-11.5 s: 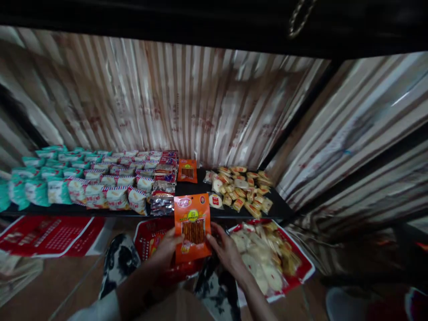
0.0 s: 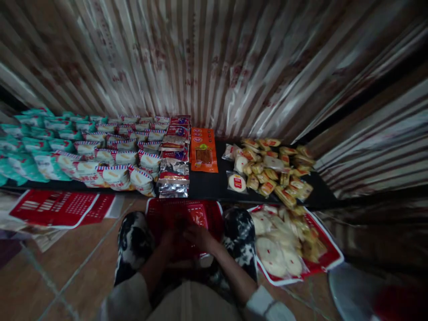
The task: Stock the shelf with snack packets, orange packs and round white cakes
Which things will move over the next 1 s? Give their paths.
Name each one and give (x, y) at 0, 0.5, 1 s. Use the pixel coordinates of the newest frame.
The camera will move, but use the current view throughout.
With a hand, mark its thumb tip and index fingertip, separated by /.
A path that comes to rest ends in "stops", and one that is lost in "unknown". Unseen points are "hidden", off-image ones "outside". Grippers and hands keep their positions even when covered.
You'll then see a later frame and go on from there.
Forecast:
orange snack pack: hidden (204, 239) (220, 215)
left hand: (181, 224)/(185, 224) (197, 241)/(201, 240) (219, 218)/(218, 208)
right hand: (185, 233)/(184, 238) (215, 236)/(212, 222) (236, 217)/(237, 199)

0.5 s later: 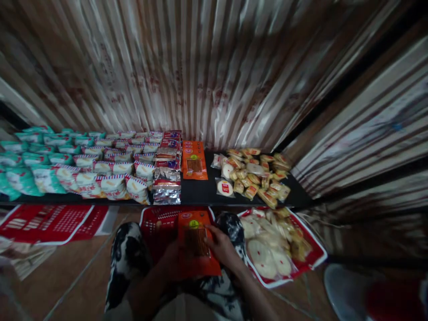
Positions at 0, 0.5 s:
orange snack pack: (197, 243) (210, 217)
left hand: (190, 245)/(194, 243) (208, 219)/(208, 211)
right hand: (207, 238)/(204, 226) (223, 216)/(224, 202)

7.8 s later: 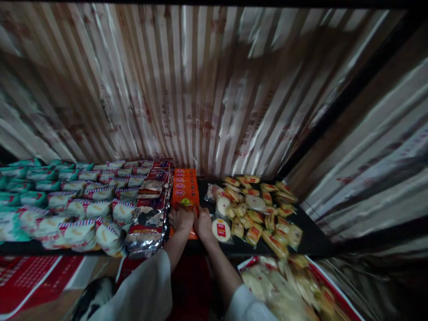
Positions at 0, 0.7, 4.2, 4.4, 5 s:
orange snack pack: (185, 214) (184, 213) (167, 240) stops
orange snack pack: hidden hidden outside (196, 319) (195, 248)
right hand: (197, 212)/(195, 208) (196, 214)/(194, 209) (201, 318)/(205, 282) (207, 303)/(214, 270) (207, 240)/(210, 224)

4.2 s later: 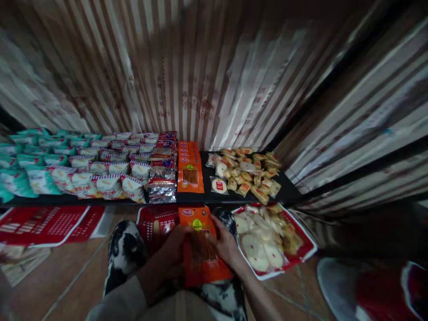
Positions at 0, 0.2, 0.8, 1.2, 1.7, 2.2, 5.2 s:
orange snack pack: (201, 244) (205, 234) (202, 195) (196, 181) (191, 179) stops
right hand: (208, 232)/(209, 216) (212, 224)/(216, 209) (211, 191)/(213, 181) (205, 179)/(207, 171) (200, 176)/(200, 171) (199, 176)/(198, 173) unknown

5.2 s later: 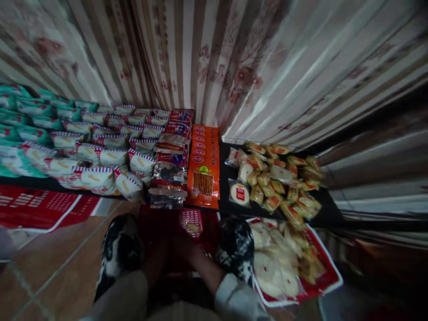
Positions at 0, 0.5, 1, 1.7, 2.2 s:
orange snack pack: hidden (182, 250) (206, 275) (217, 216) (204, 194)

